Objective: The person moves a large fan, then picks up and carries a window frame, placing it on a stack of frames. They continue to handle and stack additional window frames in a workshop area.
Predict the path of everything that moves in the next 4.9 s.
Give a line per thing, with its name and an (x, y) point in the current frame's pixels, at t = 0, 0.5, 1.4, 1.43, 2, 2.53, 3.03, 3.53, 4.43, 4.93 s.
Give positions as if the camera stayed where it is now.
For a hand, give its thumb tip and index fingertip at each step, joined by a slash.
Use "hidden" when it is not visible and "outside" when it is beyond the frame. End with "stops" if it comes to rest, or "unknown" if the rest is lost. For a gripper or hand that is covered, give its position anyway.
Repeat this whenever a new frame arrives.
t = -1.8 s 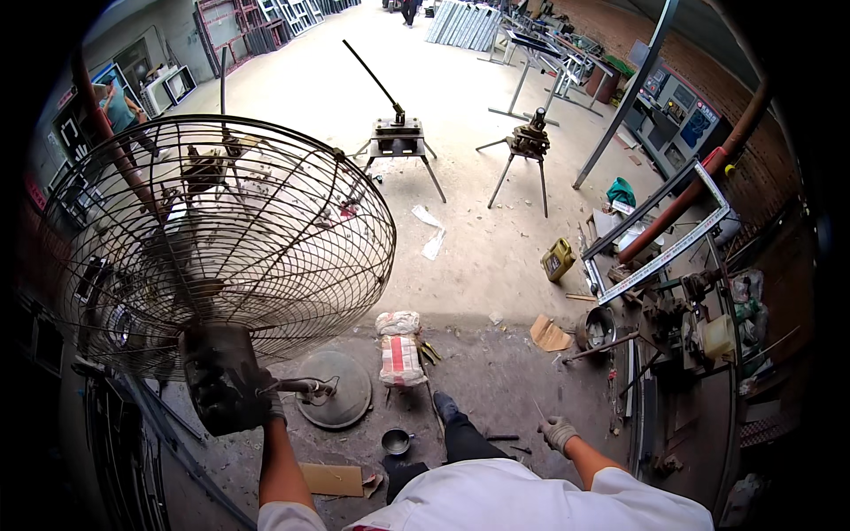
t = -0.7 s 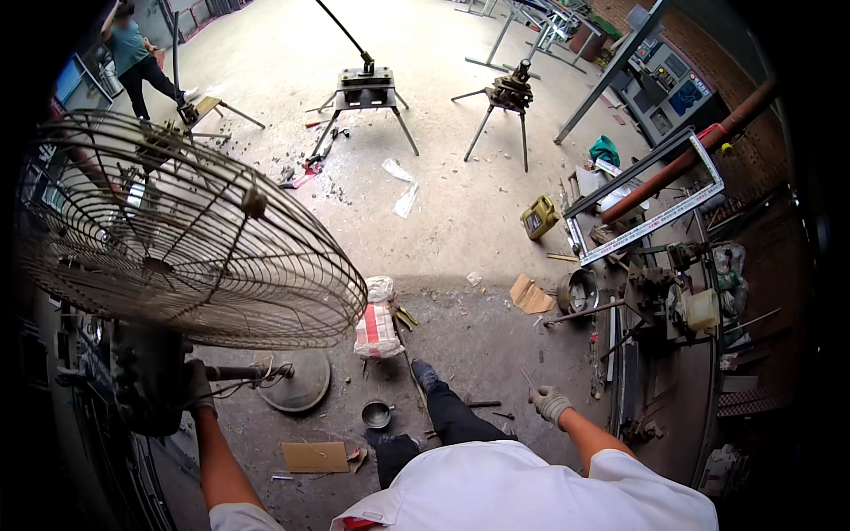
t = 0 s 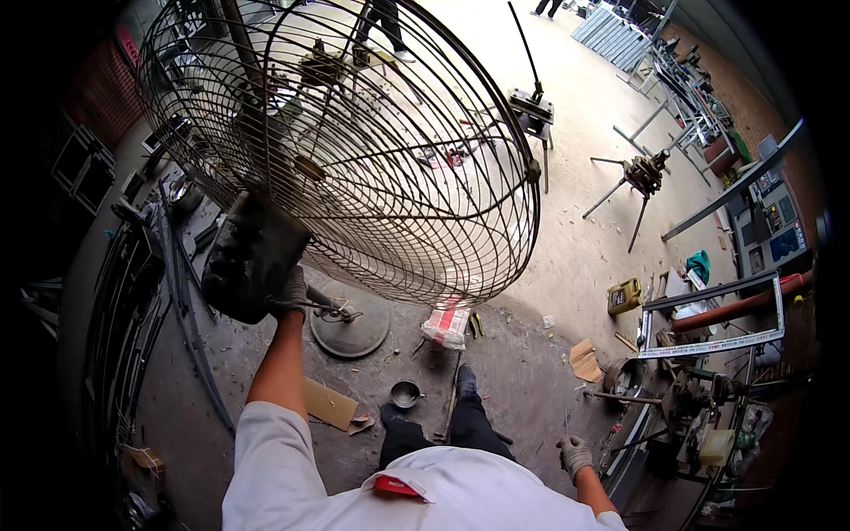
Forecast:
large pedestal fan: (319, 173) (315, 195) (345, 181) (350, 177) (338, 182) (351, 183) (357, 196) (406, 218) (350, 199) (310, 209)
blue-handled screwdriver: (567, 435) (551, 439) (552, 465) (553, 457) (564, 440) (559, 450) (546, 453) (552, 434) (542, 447) (538, 457)
left hand: (295, 265)/(291, 270) (300, 290)/(301, 296) (320, 256)/(323, 256) (321, 257)/(323, 258) (288, 259)/(295, 243) (316, 252)/(322, 268) (320, 266)/(316, 261) (311, 259)/(320, 246) (296, 250)/(309, 240) (300, 309)/(298, 309)
right hand: (564, 439)/(559, 447) (546, 441)/(543, 446) (546, 469)/(541, 475) (549, 462)/(544, 468) (559, 442)/(554, 450) (553, 448)/(548, 454) (547, 457)/(541, 466) (550, 437)/(543, 447) (536, 445)/(534, 448) (533, 454)/(528, 460)

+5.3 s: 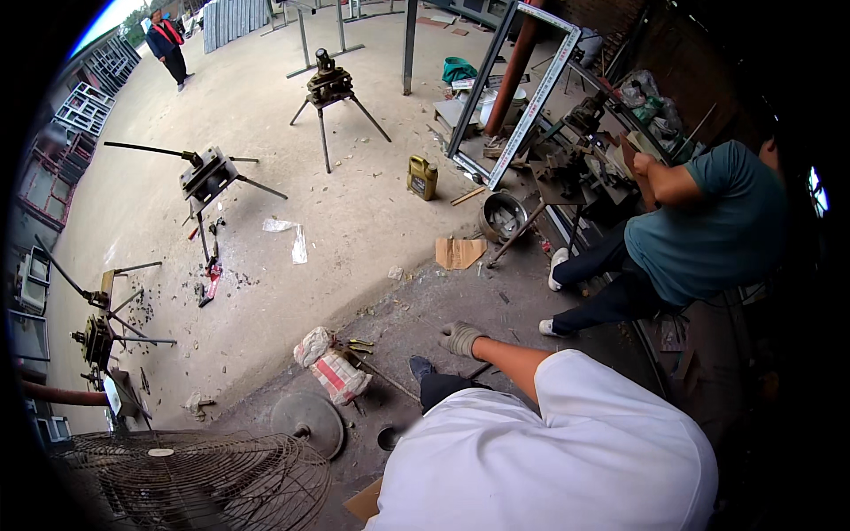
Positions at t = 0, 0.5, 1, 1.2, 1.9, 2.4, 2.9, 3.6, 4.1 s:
blue-handled screwdriver: (505, 361) (516, 322) (514, 332) (514, 324) (501, 241) (434, 168) (431, 166) (454, 171) (467, 175)
left hand: (366, 483)/(374, 485) (349, 404)/(353, 408) (338, 349)/(339, 354) (337, 344)/(338, 350) (343, 206)/(343, 210) (420, 151)/(424, 166) (387, 150)/(397, 164) (334, 264)/(331, 272) (387, 162)/(386, 170)
right hand: (441, 339)/(444, 337) (512, 326)/(518, 333) (511, 334)/(514, 343) (510, 328)/(514, 338) (498, 241)/(500, 249) (440, 170)/(442, 179) (437, 172)/(435, 170) (533, 330)/(533, 335) (468, 179)/(463, 177)

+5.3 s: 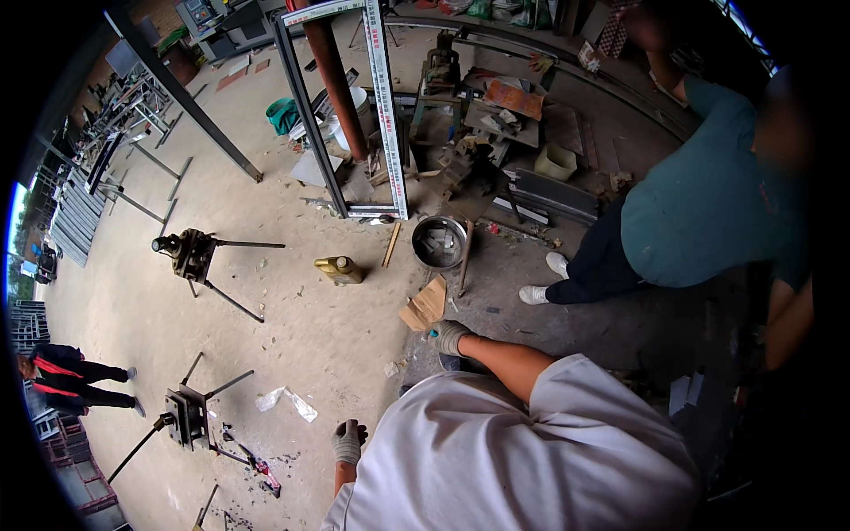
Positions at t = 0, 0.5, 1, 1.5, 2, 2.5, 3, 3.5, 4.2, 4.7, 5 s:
blue-handled screwdriver: (433, 333) (486, 337) (448, 329) (456, 332) (465, 335) (475, 333) (466, 337) (457, 338) (340, 241) (362, 255) (317, 233)
left hand: (350, 422)/(354, 424) (355, 451)/(360, 453) (353, 425)/(360, 426) (369, 449)/(377, 453) (361, 436)/(370, 438) (362, 446)/(369, 447) (354, 456)/(359, 456) (340, 453)/(348, 454) (258, 377)/(267, 380) (249, 372)/(256, 376) (196, 322)/(202, 325)
right hand: (429, 338)/(429, 335) (484, 342)/(489, 340) (447, 338)/(446, 339) (469, 340)/(471, 336) (459, 338)/(465, 338) (469, 345)/(474, 344) (456, 347)/(461, 343) (448, 344)/(451, 339) (335, 248)/(337, 251) (354, 256)/(357, 258) (309, 239)/(313, 241)

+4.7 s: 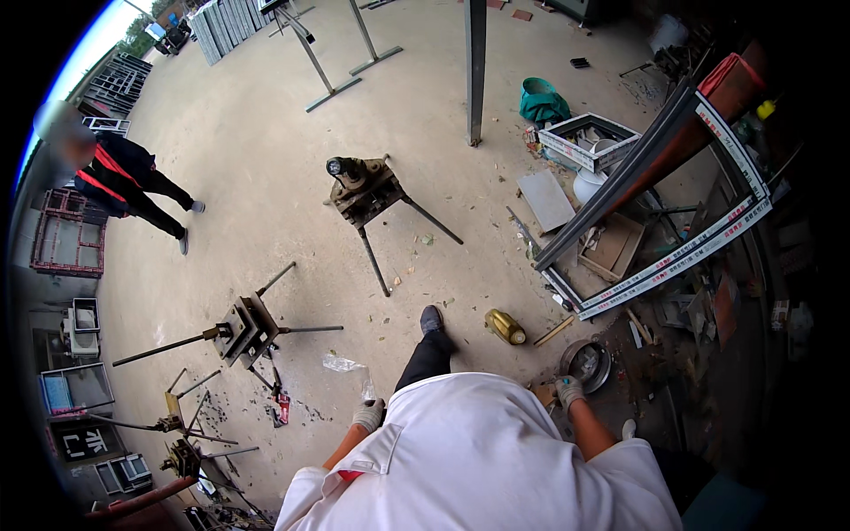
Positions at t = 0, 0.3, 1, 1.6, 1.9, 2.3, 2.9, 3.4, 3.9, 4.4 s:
blue-handled screwdriver: (562, 384) (551, 341) (496, 178) (432, 59) (387, 43) (330, 47) (316, 110) (272, 122) (230, 121) (224, 128)
left hand: (381, 398)/(384, 401) (353, 312)/(357, 316) (389, 265)/(392, 274) (421, 73)/(433, 83) (382, 42)/(401, 45) (322, 49)/(337, 47) (307, 114)/(317, 105) (267, 123)/(278, 117) (230, 117)/(241, 115) (225, 125)/(234, 121)
right hand: (556, 379)/(555, 378) (541, 339)/(540, 339) (529, 183)/(528, 186) (439, 61)/(436, 65) (394, 41)/(392, 46) (342, 36)/(333, 39) (312, 34)/(308, 35) (310, 43)/(307, 41) (311, 44)/(315, 43) (271, 46)/(273, 48)

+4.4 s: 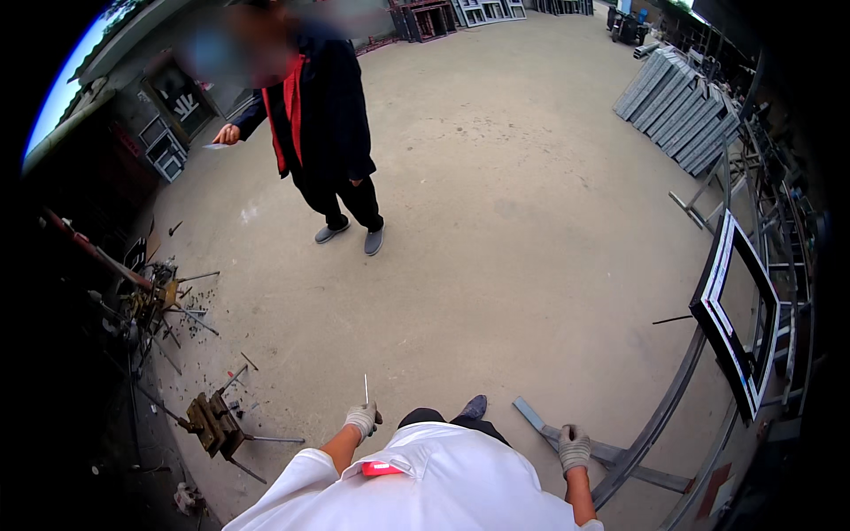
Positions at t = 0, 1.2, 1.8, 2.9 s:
blue-handled screwdriver: (367, 402) (502, 214) (556, 205) (686, 193)
black window frame with white tape and handle: (738, 312) (731, 298) (716, 319) (702, 327)
left hand: (373, 403)/(381, 419) (506, 215)/(505, 228) (561, 206)/(557, 219) (688, 196)/(683, 201)
right hand: (566, 426)/(564, 427) (700, 277)/(702, 282) (715, 259)/(714, 278) (755, 324)/(748, 327)

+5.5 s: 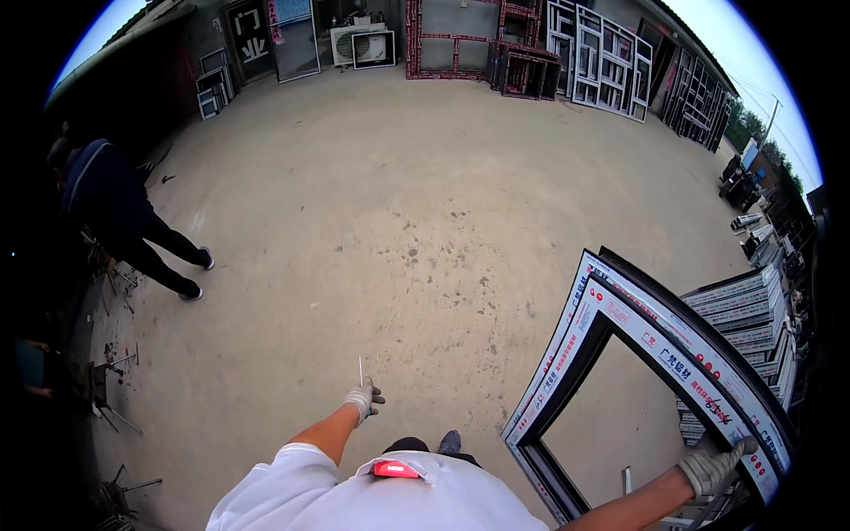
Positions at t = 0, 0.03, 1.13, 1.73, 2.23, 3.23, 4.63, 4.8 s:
blue-handled screwdriver: (363, 385) (342, 383) (349, 172) (333, 122) (333, 96) hidden (345, 38) (345, 39)
black window frame with white tape and handle: (637, 418) (645, 399) (443, 127) (381, 81) (368, 67) (358, 55) (369, 33) (370, 33)
left hand: (366, 379)/(378, 392) (353, 378)/(367, 391) (350, 157)/(365, 172) (325, 113)/(339, 124) (320, 88)/(334, 101) (324, 69)/(332, 77) (343, 38)/(348, 41) (344, 38)/(348, 41)
right hand: (760, 425)/(754, 415) (758, 403)/(751, 395) (495, 99)/(482, 108) (413, 63)/(401, 74) (380, 51)/(370, 64) (367, 39)/(359, 48) (382, 28)/(375, 32) (383, 27)/(377, 31)

